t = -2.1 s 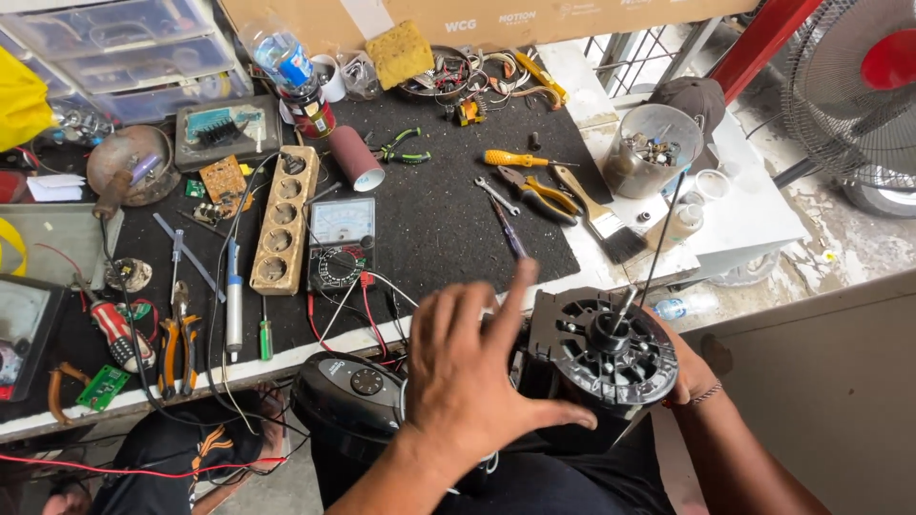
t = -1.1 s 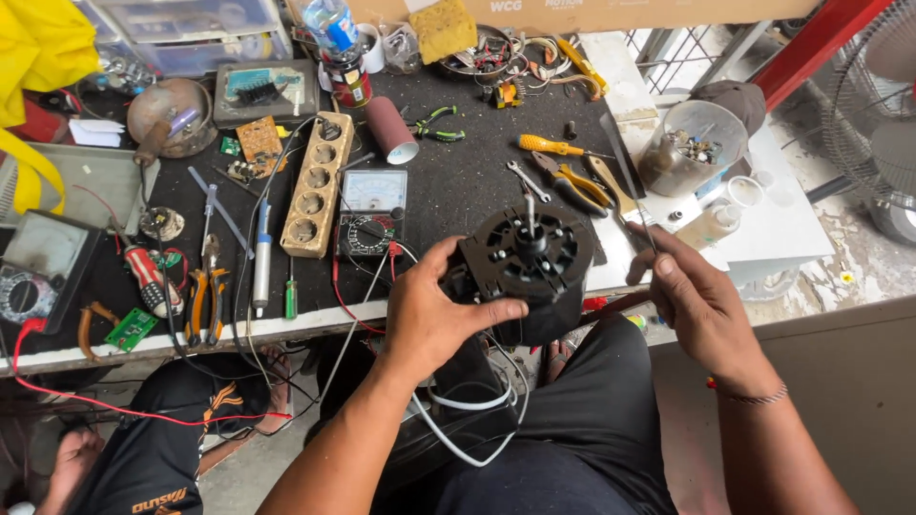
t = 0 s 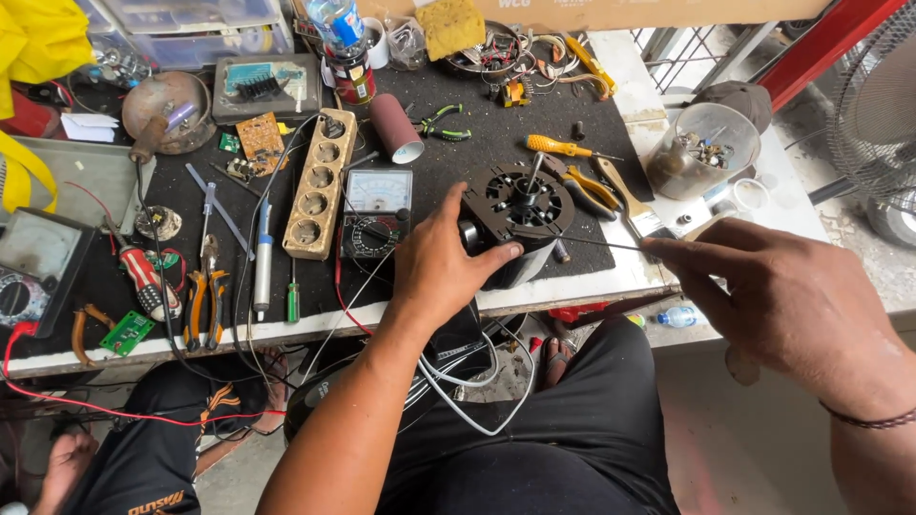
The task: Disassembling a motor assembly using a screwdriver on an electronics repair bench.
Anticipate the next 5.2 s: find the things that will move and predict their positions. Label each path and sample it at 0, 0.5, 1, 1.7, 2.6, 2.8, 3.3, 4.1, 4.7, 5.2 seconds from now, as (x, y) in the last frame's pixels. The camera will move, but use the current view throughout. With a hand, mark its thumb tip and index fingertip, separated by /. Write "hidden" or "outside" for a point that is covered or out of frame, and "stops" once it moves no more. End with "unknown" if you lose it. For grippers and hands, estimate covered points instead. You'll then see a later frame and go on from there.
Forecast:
black fan motor assembly with stand: (518, 212) (516, 211) (511, 206) (498, 192) (501, 191) (500, 192) (503, 193) (511, 204) (517, 201) (508, 196)
long thin screwdriver: (601, 243) (585, 235) (576, 214) (557, 264) (516, 267) (510, 273) (554, 246) (574, 245) (620, 196) (574, 213)
black plastic motor cover: (524, 265) (523, 264) (519, 261) (507, 249) (510, 248) (512, 248) (513, 249) (521, 260) (521, 254) (515, 249)
left hand: (517, 248)/(460, 182) (515, 248)/(465, 189) (511, 245)/(459, 186) (495, 225)/(441, 177) (493, 227)/(439, 178) (492, 229)/(437, 180) (499, 241)/(441, 181) (507, 251)/(458, 188) (510, 238)/(451, 163) (506, 234)/(449, 183)
right hand: (683, 269)/(652, 248) (671, 244)/(634, 229) (653, 194)/(632, 196) (626, 315)/(601, 285) (533, 307)/(525, 291) (524, 317)/(513, 304) (624, 303)/(588, 262) (675, 266)/(600, 246) (662, 251)/(649, 227) (608, 263)/(597, 233)

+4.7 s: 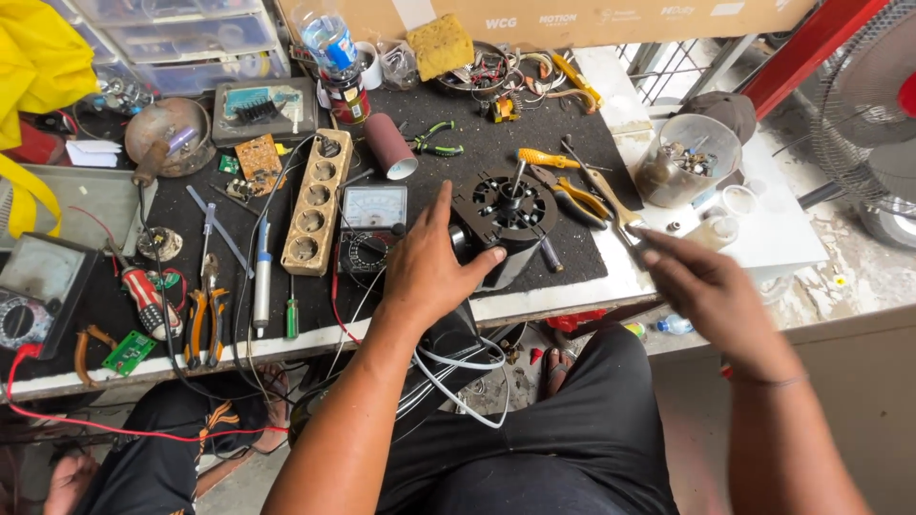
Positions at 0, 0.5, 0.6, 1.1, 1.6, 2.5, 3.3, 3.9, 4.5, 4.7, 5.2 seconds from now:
black fan motor assembly with stand: (507, 215) (498, 210) (498, 209) (509, 215) (506, 214) (489, 202) (494, 202) (498, 210) (505, 212) (501, 210) (479, 196)
long thin screwdriver: (607, 207) (563, 225) (546, 230) (557, 244) (541, 227) (543, 271) (616, 253) (596, 232) (587, 216) (596, 213) (587, 244)
black plastic motor cover: (512, 266) (507, 261) (506, 262) (511, 267) (507, 267) (492, 256) (500, 257) (504, 263) (508, 265) (506, 262) (492, 250)
left hand: (501, 251)/(443, 181) (497, 247)/(441, 199) (494, 246)/(438, 198) (503, 251)/(444, 197) (501, 251)/(443, 198) (486, 234)/(442, 206) (488, 238)/(438, 200) (495, 248)/(452, 214) (498, 251)/(450, 203) (495, 248)/(443, 198) (475, 227)/(439, 204)
right hand: (650, 259)/(636, 236) (598, 272)/(586, 244) (602, 281)/(585, 248) (650, 271)/(600, 242) (636, 219)/(590, 214) (584, 329)/(573, 297) (677, 302)/(651, 267) (687, 238)/(649, 225) (660, 177)/(624, 198) (670, 198)/(647, 196) (643, 291)/(624, 266)

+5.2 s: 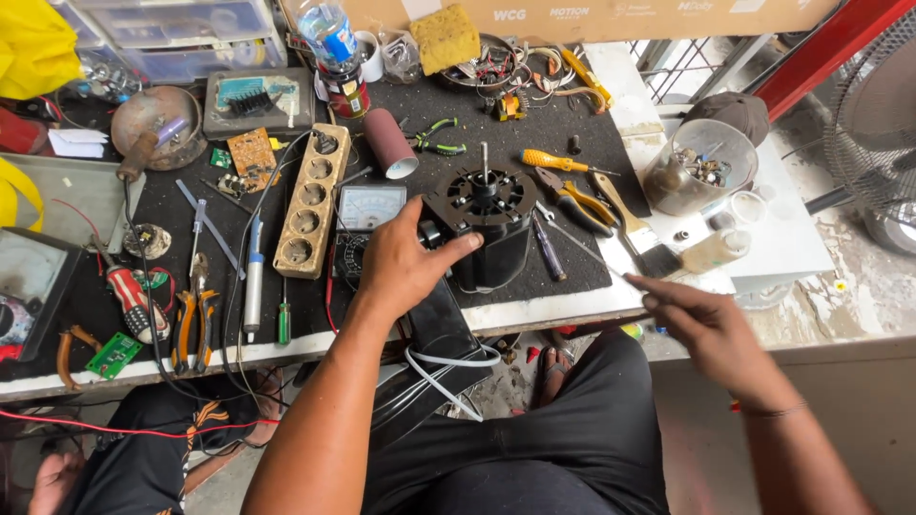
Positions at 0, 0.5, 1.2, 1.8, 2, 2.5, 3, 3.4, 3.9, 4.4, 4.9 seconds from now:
black fan motor assembly with stand: (482, 203) (483, 202) (483, 206) (506, 227) (501, 229) (497, 228) (562, 265) (769, 179) (703, 189) (491, 283) (465, 293)
long thin screwdriver: (593, 255) (552, 256) (582, 255) (588, 242) (592, 232) (600, 217) (653, 210) (724, 224) (898, 259) (576, 336) (527, 351)
black plastic motor cover: (494, 260) (494, 260) (497, 262) (507, 286) (503, 289) (510, 282) (604, 334) (771, 306) (680, 294) (513, 364) (485, 365)
left hand: (477, 237)/(440, 209) (484, 235)/(422, 195) (480, 251)/(436, 213) (510, 277)/(455, 215) (499, 277)/(440, 202) (491, 278)/(441, 212) (516, 322)/(531, 225) (638, 229)/(674, 120) (578, 174)/(600, 137) (497, 385)/(416, 234) (515, 364)/(395, 260)
right hand: (650, 307)/(631, 279) (576, 305)/(566, 276) (651, 304)/(617, 270) (674, 180)/(677, 196) (722, 129)/(678, 147) (565, 271)/(555, 241) (688, 319)/(624, 311) outside/(806, 229) (677, 379)/(688, 250) (498, 396)/(564, 269) (499, 413)/(527, 277)

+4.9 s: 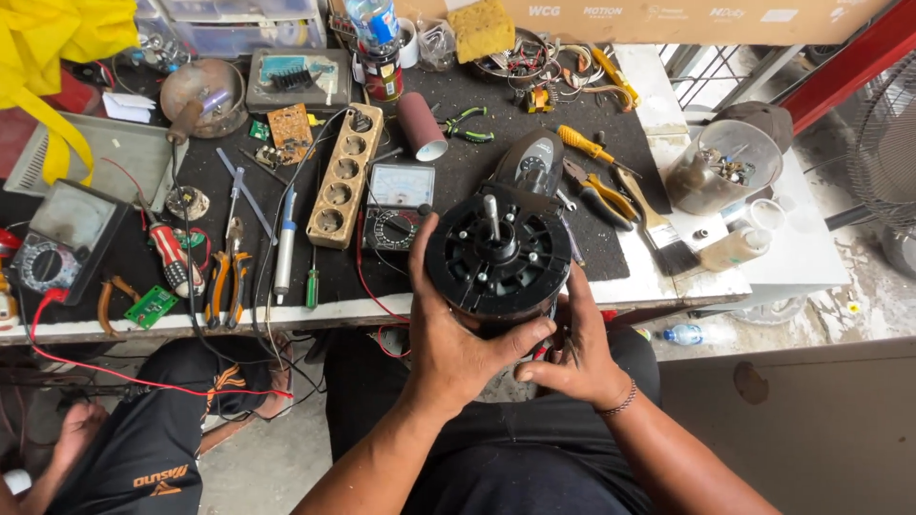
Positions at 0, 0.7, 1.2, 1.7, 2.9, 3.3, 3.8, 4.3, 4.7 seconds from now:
black fan motor assembly with stand: (498, 257) (495, 260) (494, 264) (491, 265) (489, 251) (474, 244) (477, 238) (485, 241) (487, 239)
long thin screwdriver: (552, 318) (601, 232) (554, 293) (536, 293) (551, 288) (577, 281) (598, 233) (602, 212) (625, 207)
black plastic motor cover: (512, 326) (501, 324) (498, 328) (495, 329) (496, 327) (487, 316) (492, 312) (500, 305) (502, 303)
left hand: (543, 324)/(436, 221) (553, 321)/(427, 223) (545, 314)/(423, 221) (545, 316)/(418, 223) (481, 332)/(458, 188) (464, 313)/(450, 185) (466, 306)/(428, 173) (539, 291)/(410, 199) (542, 280)/(400, 198)
right hand: (523, 374)/(556, 249) (699, 286)/(678, 229) (687, 285)/(621, 274) (650, 257)/(589, 270) (675, 276)/(608, 270) (739, 317)/(660, 271) (541, 322)/(564, 245) (644, 258)/(621, 202) (743, 184)/(679, 182)

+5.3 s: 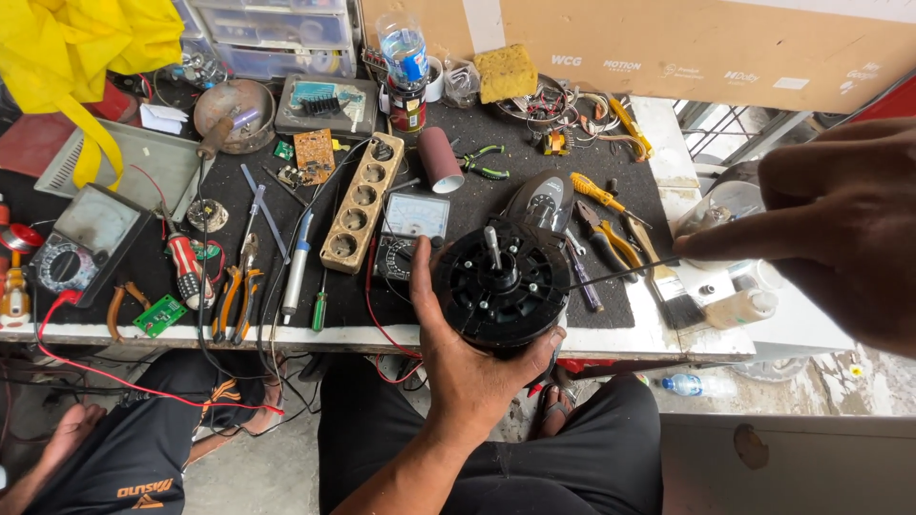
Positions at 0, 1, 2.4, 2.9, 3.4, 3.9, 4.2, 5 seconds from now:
long thin screwdriver: (627, 273) (688, 284) (610, 228) (619, 214) (729, 203) (604, 306) (543, 356) (723, 361)
black plastic motor cover: (508, 352) (506, 347) (511, 350) (503, 350) (504, 347) (533, 358) (526, 355) (657, 329)
left hand: (552, 331)/(424, 240) (548, 329)/(433, 238) (552, 332)/(447, 246) (545, 329)/(469, 282) (546, 330)/(469, 278) (552, 329)/(470, 265) (550, 328)/(468, 258) (548, 323)/(466, 251)
right hand: (729, 219)/(669, 241) (795, 295)/(769, 293) (735, 212)/(655, 209) (715, 181)/(682, 190) (784, 219)/(763, 198) (517, 408)/(567, 265) (499, 387)/(559, 275) (665, 393)/(672, 320)

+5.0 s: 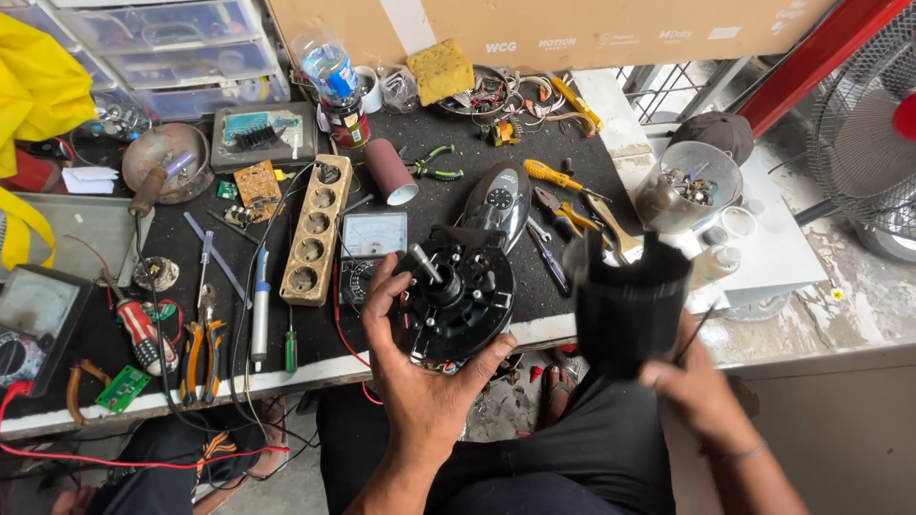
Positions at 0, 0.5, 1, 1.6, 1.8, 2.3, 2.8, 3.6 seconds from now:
long thin screwdriver: (696, 332) hidden hidden hidden (554, 60) (556, 240) (552, 234) (517, 201)
black plastic motor cover: (630, 308) (597, 105) (581, 109) (574, 104) (585, 105) stops
left hand: (506, 336)/(407, 280) (508, 338)/(408, 279) (505, 335)/(408, 273) (506, 331)/(408, 272) (505, 332)/(409, 274) (502, 350)/(404, 277) (501, 352)/(398, 266) (487, 377)/(395, 262)
right hand: (644, 375)/(643, 297) (599, 119)/(635, 58) (605, 126)/(572, 58) (585, 124)/(568, 43) (564, 119)/(586, 74) (519, 293)/(514, 273) (513, 271)/(507, 247) (497, 256)/(477, 214)

